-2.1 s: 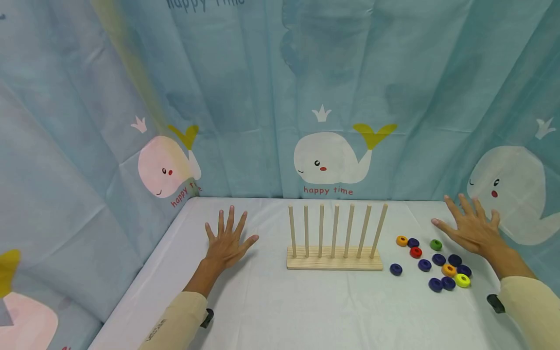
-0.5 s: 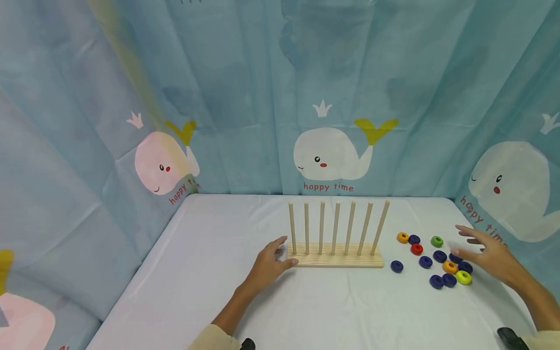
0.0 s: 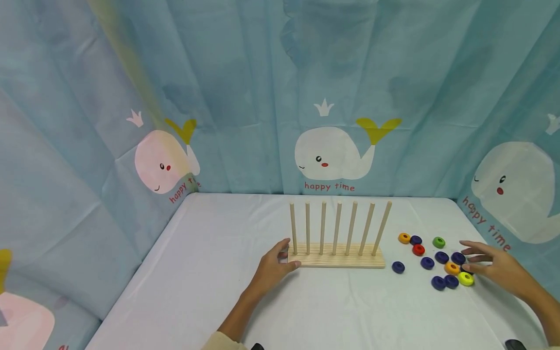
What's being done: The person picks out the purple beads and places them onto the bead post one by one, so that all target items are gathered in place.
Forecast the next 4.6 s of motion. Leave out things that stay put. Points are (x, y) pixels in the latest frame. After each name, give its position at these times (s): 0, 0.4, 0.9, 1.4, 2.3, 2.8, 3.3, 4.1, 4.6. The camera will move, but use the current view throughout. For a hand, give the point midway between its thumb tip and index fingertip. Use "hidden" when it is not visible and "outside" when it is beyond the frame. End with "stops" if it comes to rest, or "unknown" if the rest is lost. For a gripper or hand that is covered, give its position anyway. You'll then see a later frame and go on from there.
purple bead: (468, 269) (468, 268) (469, 268) (471, 258) (447, 240) (432, 234) (419, 227) (403, 217) (388, 213)
right hand: (460, 257) (466, 262) (468, 266) (469, 258) (443, 242) (430, 235) (418, 229) (404, 220) (387, 216)

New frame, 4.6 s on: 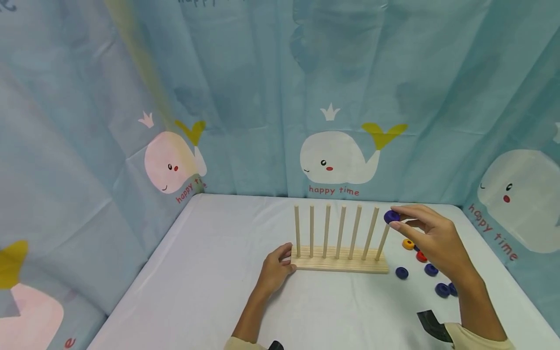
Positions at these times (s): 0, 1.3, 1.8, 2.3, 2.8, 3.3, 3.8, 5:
purple bead: (392, 217) (342, 208) (329, 207) (316, 207) (306, 206) (301, 204) (298, 203) (299, 255)
right hand: (391, 220) (339, 211) (325, 211) (312, 209) (302, 208) (296, 207) (293, 205) (322, 204)

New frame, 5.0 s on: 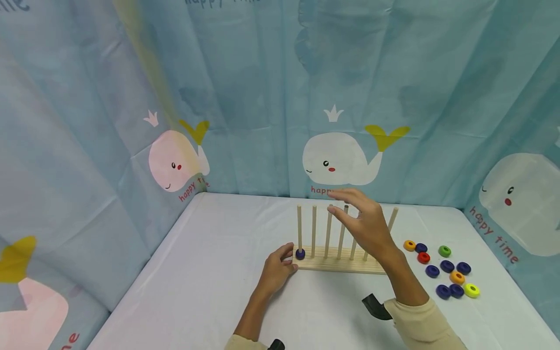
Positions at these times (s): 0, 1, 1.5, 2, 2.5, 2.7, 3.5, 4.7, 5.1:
right hand: (325, 204) (390, 213) (421, 215) (446, 218) (465, 227) (468, 230) (475, 250) (468, 270) (468, 271)

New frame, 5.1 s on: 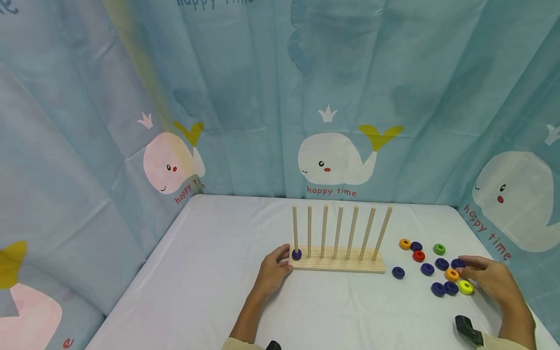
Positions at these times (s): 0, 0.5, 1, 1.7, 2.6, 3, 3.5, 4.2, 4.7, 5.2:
purple bead: (458, 263) (458, 256) (448, 243) (430, 229) (419, 217) (410, 213) (404, 202) (382, 193) (352, 198) (332, 198)
right hand: (462, 268) (460, 257) (449, 243) (431, 229) (418, 220) (410, 216) (405, 205) (381, 196) (350, 200) (329, 203)

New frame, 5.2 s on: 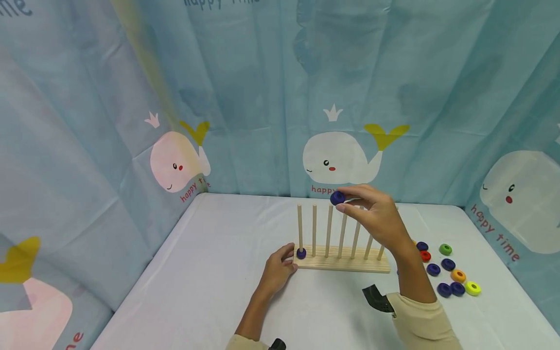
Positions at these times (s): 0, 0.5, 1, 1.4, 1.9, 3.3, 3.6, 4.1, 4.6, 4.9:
purple bead: (338, 197) (321, 199) (310, 201) (304, 204) (302, 202) (301, 249) stops
right hand: (334, 202) (317, 202) (305, 204) (299, 207) (296, 206) (313, 206) (328, 209) (363, 209) (395, 210) (406, 211)

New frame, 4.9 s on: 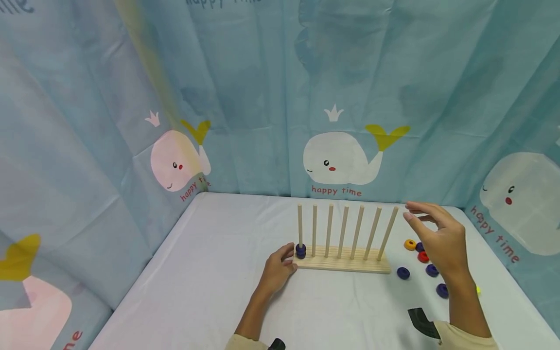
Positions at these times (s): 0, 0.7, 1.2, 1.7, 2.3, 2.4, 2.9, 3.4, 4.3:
right hand: (406, 212) (422, 214) (422, 222) (419, 233) (416, 243) (416, 244) (416, 246) (417, 248) (419, 239)

